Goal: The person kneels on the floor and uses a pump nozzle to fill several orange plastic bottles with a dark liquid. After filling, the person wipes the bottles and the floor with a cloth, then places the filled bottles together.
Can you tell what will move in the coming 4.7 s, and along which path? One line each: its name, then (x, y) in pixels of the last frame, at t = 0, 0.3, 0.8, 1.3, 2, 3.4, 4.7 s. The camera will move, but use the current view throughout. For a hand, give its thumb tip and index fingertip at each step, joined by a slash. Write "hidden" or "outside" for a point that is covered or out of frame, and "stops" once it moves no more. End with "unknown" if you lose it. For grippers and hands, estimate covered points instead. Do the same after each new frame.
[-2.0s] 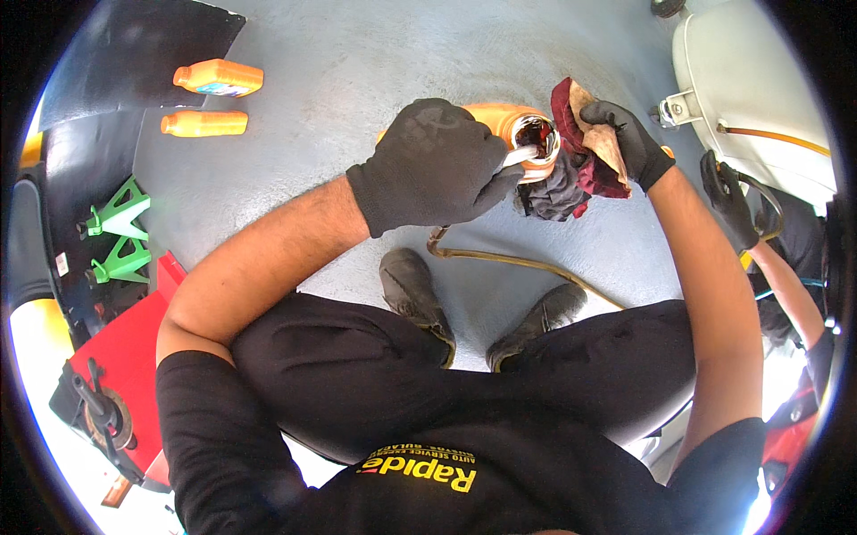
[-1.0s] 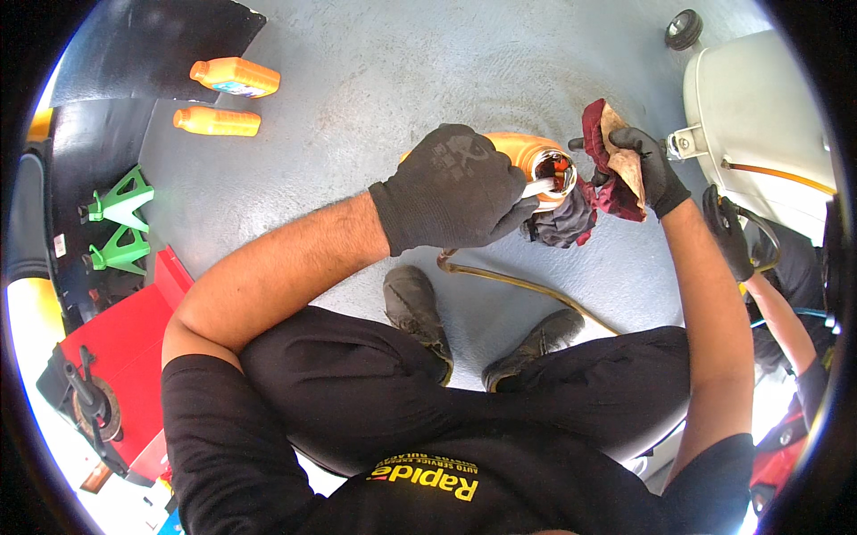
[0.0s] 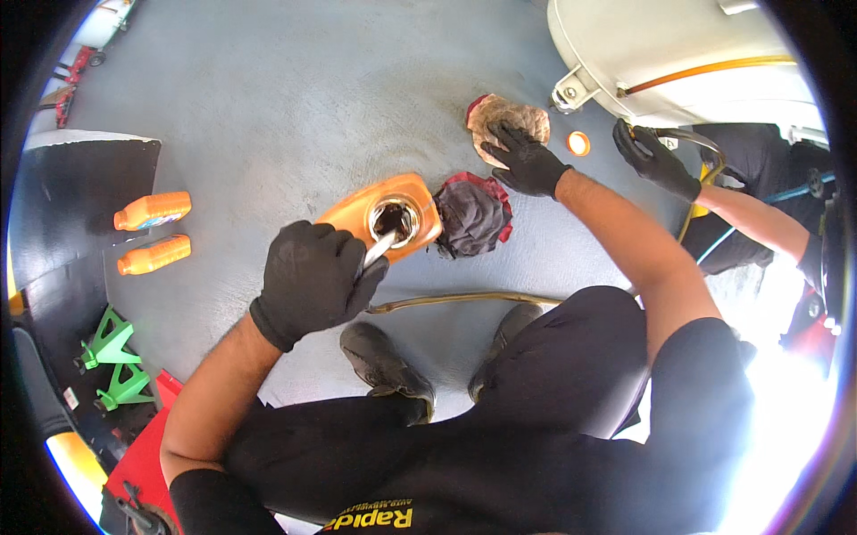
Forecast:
large orange oil jug: (379, 217) (384, 212) (380, 215) (382, 214) (382, 223) (362, 221) (322, 252)
curved metal nozzle with hose: (376, 250) (375, 256) (374, 263) (374, 261) (384, 235) (323, 249) (340, 274)
tan and maroon rag: (506, 124) (473, 101) (396, 130) (471, 98) (502, 209) (437, 202) (393, 176)
left hand: (375, 266)/(349, 268) (377, 272)/(349, 269) (372, 279)/(351, 268) (372, 277)/(350, 268) (382, 256)/(352, 255) (331, 260)/(311, 266) (342, 294)/(316, 293)
right hand: (496, 178)/(483, 139) (445, 144)/(452, 106) (389, 150)/(374, 124) (453, 120)/(455, 86) (512, 221)/(495, 208) (437, 224)/(427, 191) (396, 257)/(367, 200)

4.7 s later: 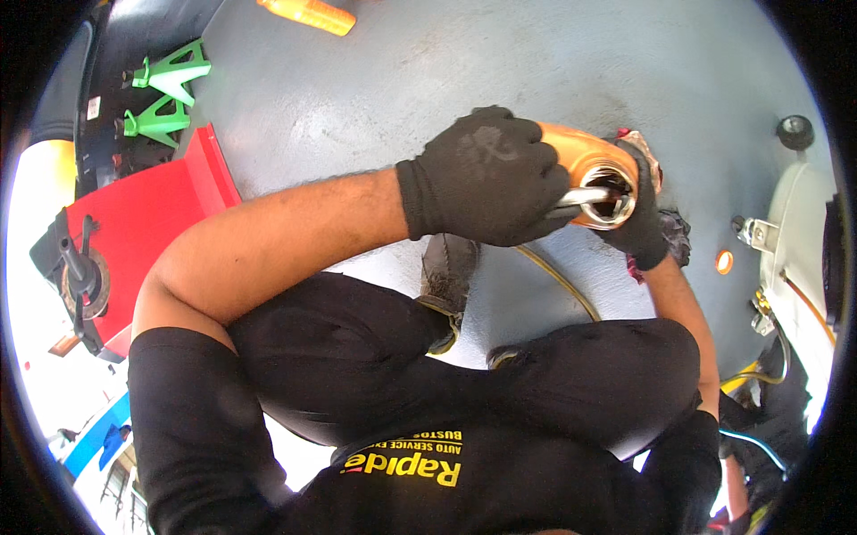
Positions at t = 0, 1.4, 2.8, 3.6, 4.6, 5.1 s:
large orange oil jug: (578, 163) (659, 180) (657, 173) (660, 174) (658, 172) (664, 176)
curved metal nozzle with hose: (576, 198) (662, 216) (662, 219) (664, 220) (663, 221) (672, 227)
dark grey and red rag: (671, 239) (652, 259) (647, 263) (646, 265) (647, 267) (655, 274)
left hand: (561, 214)/(530, 187) (637, 229)/(623, 191) (644, 244)/(618, 200) (640, 238)/(614, 201) (647, 245)/(620, 207) (629, 246)/(613, 205)
right hand: (577, 213)/(603, 150) (679, 247)/(679, 201) (637, 231)/(665, 216) (639, 234)/(663, 216) (640, 232)/(666, 219) (639, 244)/(650, 235)

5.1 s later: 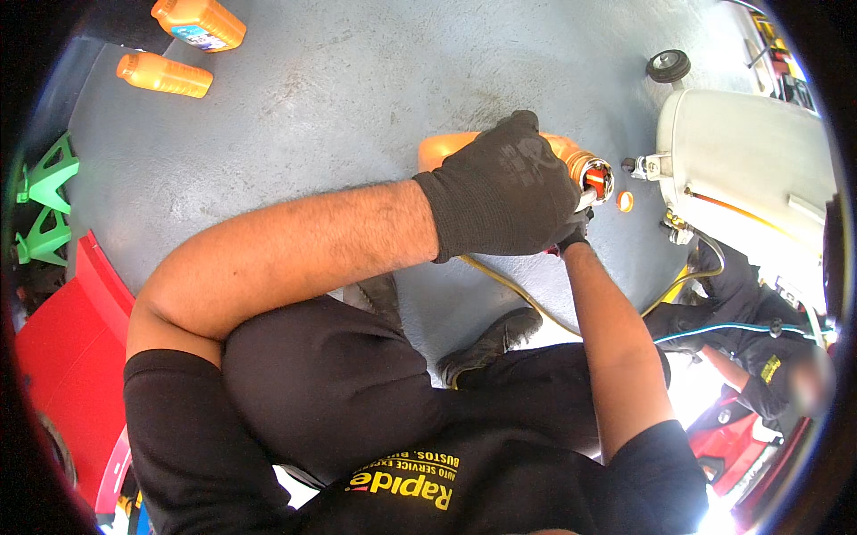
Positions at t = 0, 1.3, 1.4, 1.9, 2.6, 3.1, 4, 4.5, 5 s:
large orange oil jug: (565, 158) (581, 163) (590, 167) (605, 208) (590, 211) (532, 186) stops
curved metal nozzle with hose: (585, 199) (572, 199) (570, 198) (536, 180) (518, 168) (489, 147) (518, 168) (527, 177) (526, 173)
dark grey and red rag: (565, 238) (560, 231) (560, 227) (598, 243) (598, 243) (598, 243) (598, 243) (574, 225) (555, 223)
left hand: (550, 230)/(523, 199) (554, 220)/(534, 196) (556, 218)/(537, 194) (527, 197)/(513, 182) (520, 182)/(511, 173) (490, 171)/(487, 150) (515, 184)/(506, 173) (520, 191)/(507, 181) (521, 190)/(510, 177)
right hand: (538, 217)/(545, 205) (536, 203)/(559, 184) (539, 205)/(557, 185) (615, 223)/(620, 213) (563, 164)/(563, 188) (527, 150)/(520, 157) (591, 211)/(591, 216) (549, 221)/(560, 192) (604, 211)/(623, 188)

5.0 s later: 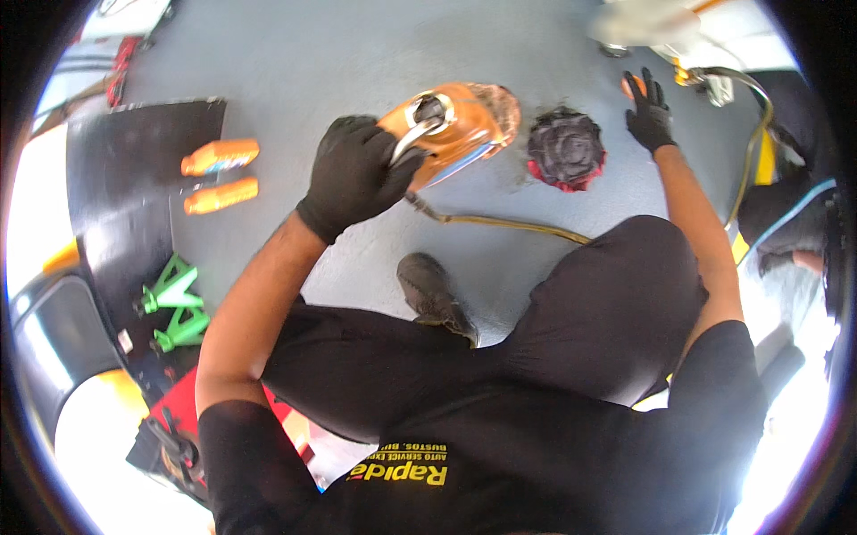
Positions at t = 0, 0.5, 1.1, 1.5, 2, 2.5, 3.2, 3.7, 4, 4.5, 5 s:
curved metal nozzle with hose: (407, 142) (411, 142) (396, 130) (391, 127) (387, 128) (389, 126) (392, 205) (377, 144) (359, 141) (357, 204) (355, 203)
dark grey and red rag: (565, 148) (565, 148) (565, 148) (565, 148) (565, 154) (578, 56) (405, 130) (412, 121) (408, 116) (389, 112) (480, 102)
orange screw cap: (632, 87) (617, 116) (603, 99) (619, 129) (633, 160) stops
left hand: (411, 157)/(395, 154) (417, 155)/(392, 153) (398, 147)/(376, 152) (402, 143)/(381, 147) (398, 145)/(371, 156) (400, 138)/(375, 155) (393, 150)/(378, 144) (385, 163)/(370, 159) (370, 156)/(356, 157) (326, 136)/(319, 146) (322, 113)/(316, 135)
right hand: (627, 110)/(627, 74) (613, 119)/(616, 101) (610, 114)/(598, 82) (615, 157)/(614, 124) (571, 152)/(570, 136) (568, 9)/(533, 21) (417, 143)/(404, 102) (420, 137)/(414, 86) (418, 124)/(403, 73) (398, 116)/(394, 77) (420, 17)/(405, 32)

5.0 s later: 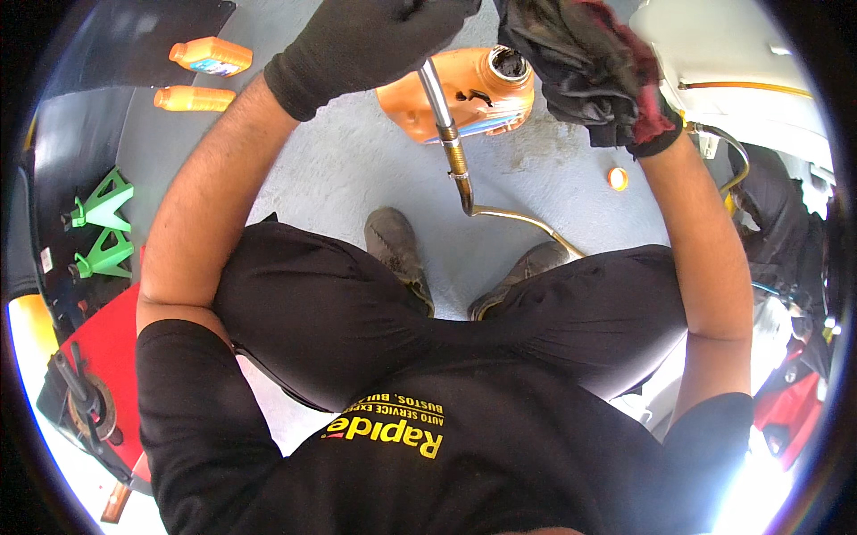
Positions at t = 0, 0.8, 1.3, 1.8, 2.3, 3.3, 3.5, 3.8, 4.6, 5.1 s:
curved metal nozzle with hose: (437, 100) (712, 137) (739, 204) (675, 100) (647, 65) (644, 112) (650, 70) (666, 65) (643, 67) (643, 78)
dark grey and red rag: (585, 70) (751, 222) (754, 295) (720, 161) (700, 93) (679, 47) (684, 64) (703, 72) (682, 92) (682, 103)
orange screw cap: (617, 178) (617, 178) (610, 147) (580, 68) (517, 53) hidden hidden hidden hidden hidden
left hand: (461, 5)/(433, 21) (570, 178)/(569, 150) (606, 194)/(608, 187) (535, 98)/(553, 62) (488, 85)/(488, 41) (481, 84)/(503, 56) (496, 100)/(531, 57) (504, 93)/(533, 51) (508, 95)/(533, 55) (514, 90)/(519, 50)
right hand: outside (769, 219)/(773, 185) (763, 265)/(767, 249) (738, 158)/(724, 140) (710, 64)/(687, 43) (706, 34)/(653, 24) (707, 50)/(665, 36) (717, 56)/(679, 37) (699, 36)/(670, 44) (701, 31)/(670, 39)

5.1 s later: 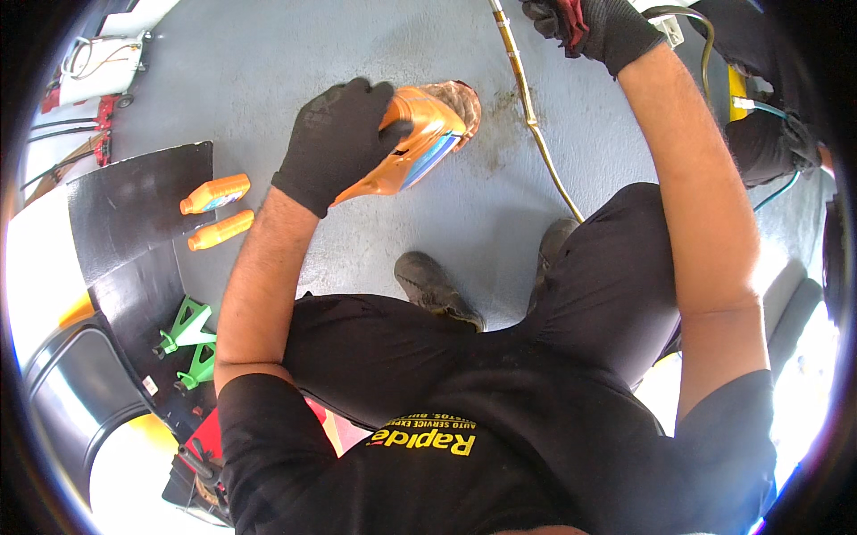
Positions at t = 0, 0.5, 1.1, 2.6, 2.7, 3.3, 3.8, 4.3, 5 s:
large orange oil jug: (415, 140) (415, 140) (411, 152) (250, 267) stops
curved metal nozzle with hose: (505, 29) (507, 32) (500, 24) hidden hidden (423, 39) (448, 58) (434, 50) hidden
dark grey and red rag: (560, 21) (557, 27) (549, 17) outside outside (493, 1) outside outside hidden
left hand: (407, 131)/(390, 92) (415, 123)/(391, 93) (424, 117)/(402, 106) (246, 293)/(238, 295) (245, 295)/(226, 302) outside outside outside unknown

